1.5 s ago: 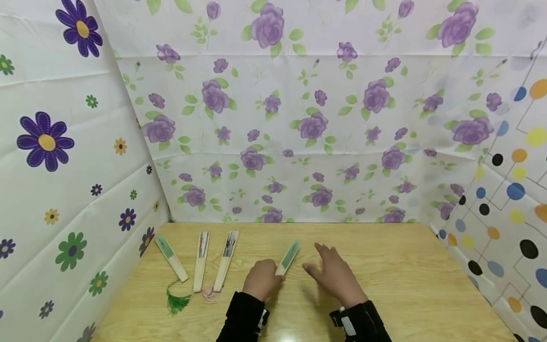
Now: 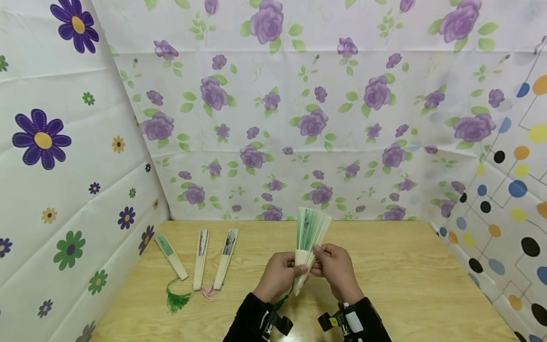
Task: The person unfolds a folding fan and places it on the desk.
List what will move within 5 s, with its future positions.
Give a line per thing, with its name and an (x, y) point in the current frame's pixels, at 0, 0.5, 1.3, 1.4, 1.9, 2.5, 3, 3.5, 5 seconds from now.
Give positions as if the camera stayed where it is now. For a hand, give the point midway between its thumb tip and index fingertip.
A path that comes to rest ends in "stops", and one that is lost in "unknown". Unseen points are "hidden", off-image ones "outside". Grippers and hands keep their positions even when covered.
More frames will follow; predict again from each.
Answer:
light green folding fan with green tassel: (309, 245) (307, 244) (305, 241) (305, 240) (305, 239) (304, 235) (304, 233) (304, 232) (301, 223)
left hand: (304, 261) (303, 264) (301, 259) (302, 259) (301, 258) (298, 254) (298, 254) (297, 254) (291, 246)

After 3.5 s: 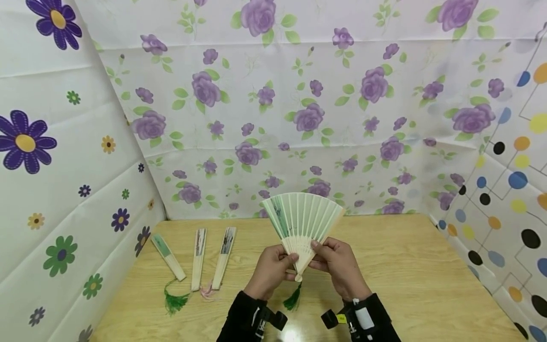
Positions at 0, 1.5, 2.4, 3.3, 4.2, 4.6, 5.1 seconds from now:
light green folding fan with green tassel: (302, 230) (299, 221) (297, 216) (294, 211) (294, 210) stops
left hand: (296, 251) (289, 244) (285, 240) (281, 237) stops

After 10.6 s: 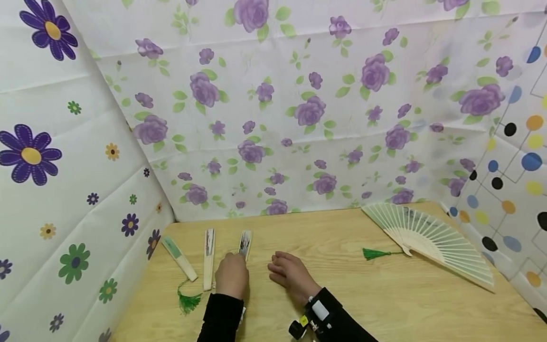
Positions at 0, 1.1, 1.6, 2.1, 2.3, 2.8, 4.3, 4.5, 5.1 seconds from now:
white folding fan with blossoms and birds: (243, 252) (306, 237) (311, 228) (312, 223) (311, 223) (310, 222) (311, 215) stops
left hand: (241, 263) (299, 254) (305, 249) (305, 246) (305, 247) (305, 246) (300, 238) stops
right hand: (273, 254) (298, 241) (302, 232) (308, 235) (305, 232) (303, 232) (308, 229) stops

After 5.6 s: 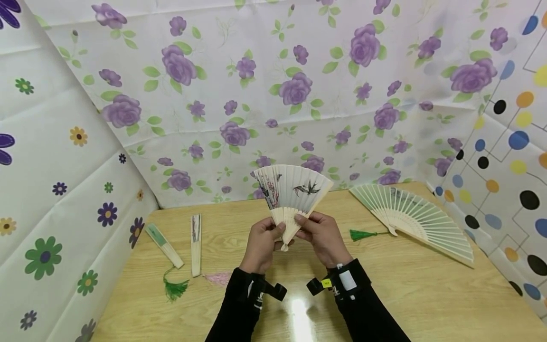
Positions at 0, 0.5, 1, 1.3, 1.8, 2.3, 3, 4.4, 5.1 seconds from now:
white folding fan with blossoms and birds: (291, 200) (290, 197) (291, 196) (289, 195) (291, 193) (291, 191) (290, 190) (286, 186) (285, 184)
left hand: (284, 221) (279, 217) (280, 217) (278, 216) (281, 218) (279, 216) (276, 215) (273, 214) (272, 212)
right hand: (292, 213) (293, 212) (294, 212) (293, 210) (296, 209) stops

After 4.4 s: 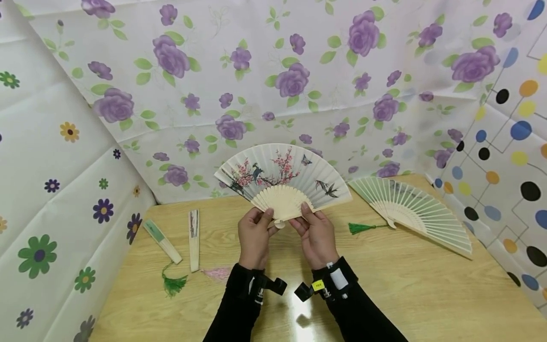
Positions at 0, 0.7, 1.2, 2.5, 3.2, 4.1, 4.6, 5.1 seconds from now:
white folding fan with blossoms and birds: (283, 181) (282, 179) (284, 178) (331, 215) (353, 233) (353, 235) stops
left hand: (270, 209) (270, 207) (272, 208) (304, 230) (324, 242) (323, 245) (246, 220) (213, 246)
right hand: (298, 200) (296, 200) (301, 200) (345, 238) (374, 262) (366, 269) (306, 246) (253, 238)

